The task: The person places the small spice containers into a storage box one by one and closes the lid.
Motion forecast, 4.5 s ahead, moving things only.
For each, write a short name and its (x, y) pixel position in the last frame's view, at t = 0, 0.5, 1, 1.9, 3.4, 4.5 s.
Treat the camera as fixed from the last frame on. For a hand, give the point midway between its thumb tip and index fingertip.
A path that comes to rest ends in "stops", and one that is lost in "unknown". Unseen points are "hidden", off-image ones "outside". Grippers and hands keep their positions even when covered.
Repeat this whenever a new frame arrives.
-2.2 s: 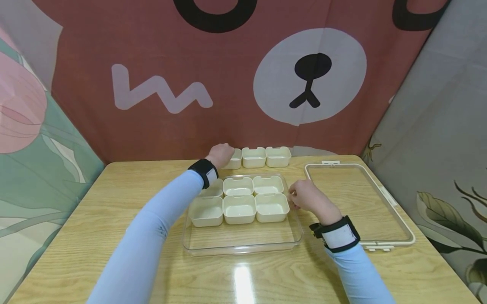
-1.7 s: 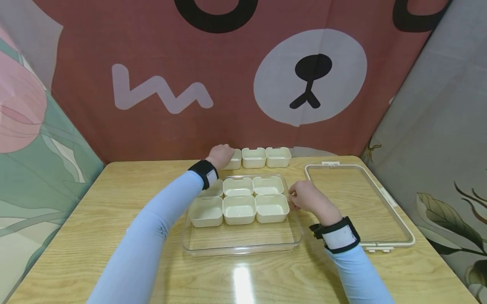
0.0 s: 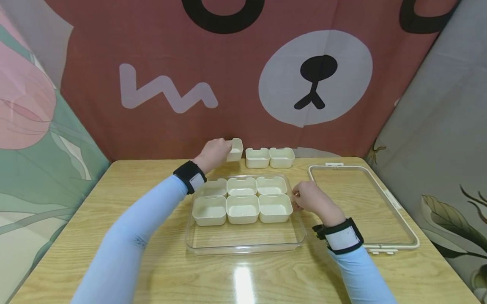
small cream spice container: (233, 149) (231, 151) (230, 155) (226, 165) (217, 189) (214, 213)
left hand: (228, 151) (225, 155) (223, 161) (218, 175) (204, 203) (198, 227)

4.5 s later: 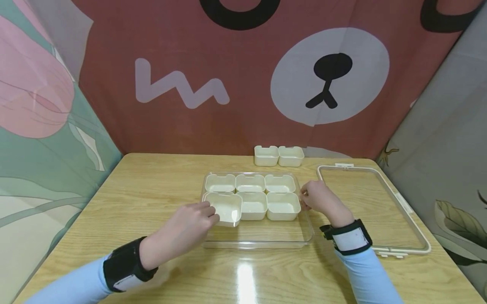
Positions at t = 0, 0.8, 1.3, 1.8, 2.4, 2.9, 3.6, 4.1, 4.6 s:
small cream spice container: (224, 209) (222, 221) (219, 224) stops
left hand: (208, 221) (207, 233) (204, 236) (204, 237) (204, 237) (205, 239) (206, 239) (204, 237) (204, 235)

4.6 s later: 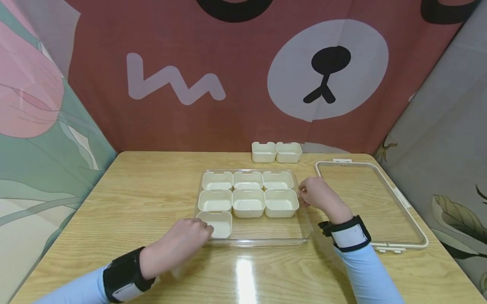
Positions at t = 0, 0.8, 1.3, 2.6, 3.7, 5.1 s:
left hand: (202, 234) (209, 227) (216, 214) (239, 182) (250, 158) (259, 148)

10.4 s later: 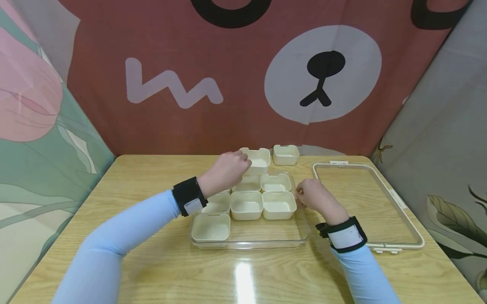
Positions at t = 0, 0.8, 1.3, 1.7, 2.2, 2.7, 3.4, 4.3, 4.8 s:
small cream spice container: (255, 160) (251, 173) (249, 181) (247, 191) (249, 201) (250, 215) (250, 223) stops
left hand: (244, 167) (236, 178) (232, 190) (229, 199) (227, 211) (228, 224) (232, 232) (234, 238) (234, 240)

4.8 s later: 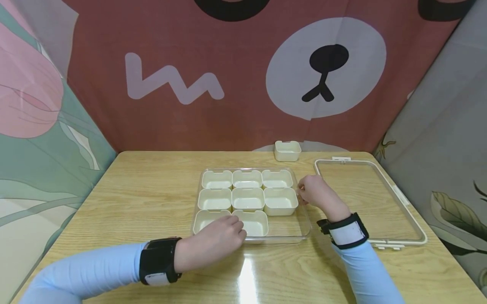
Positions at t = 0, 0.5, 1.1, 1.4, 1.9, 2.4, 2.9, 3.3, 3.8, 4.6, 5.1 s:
left hand: (235, 237) (235, 237) (234, 236) (233, 236) (233, 236) (236, 232) (250, 219) (262, 204) (271, 186) (284, 162) (283, 154)

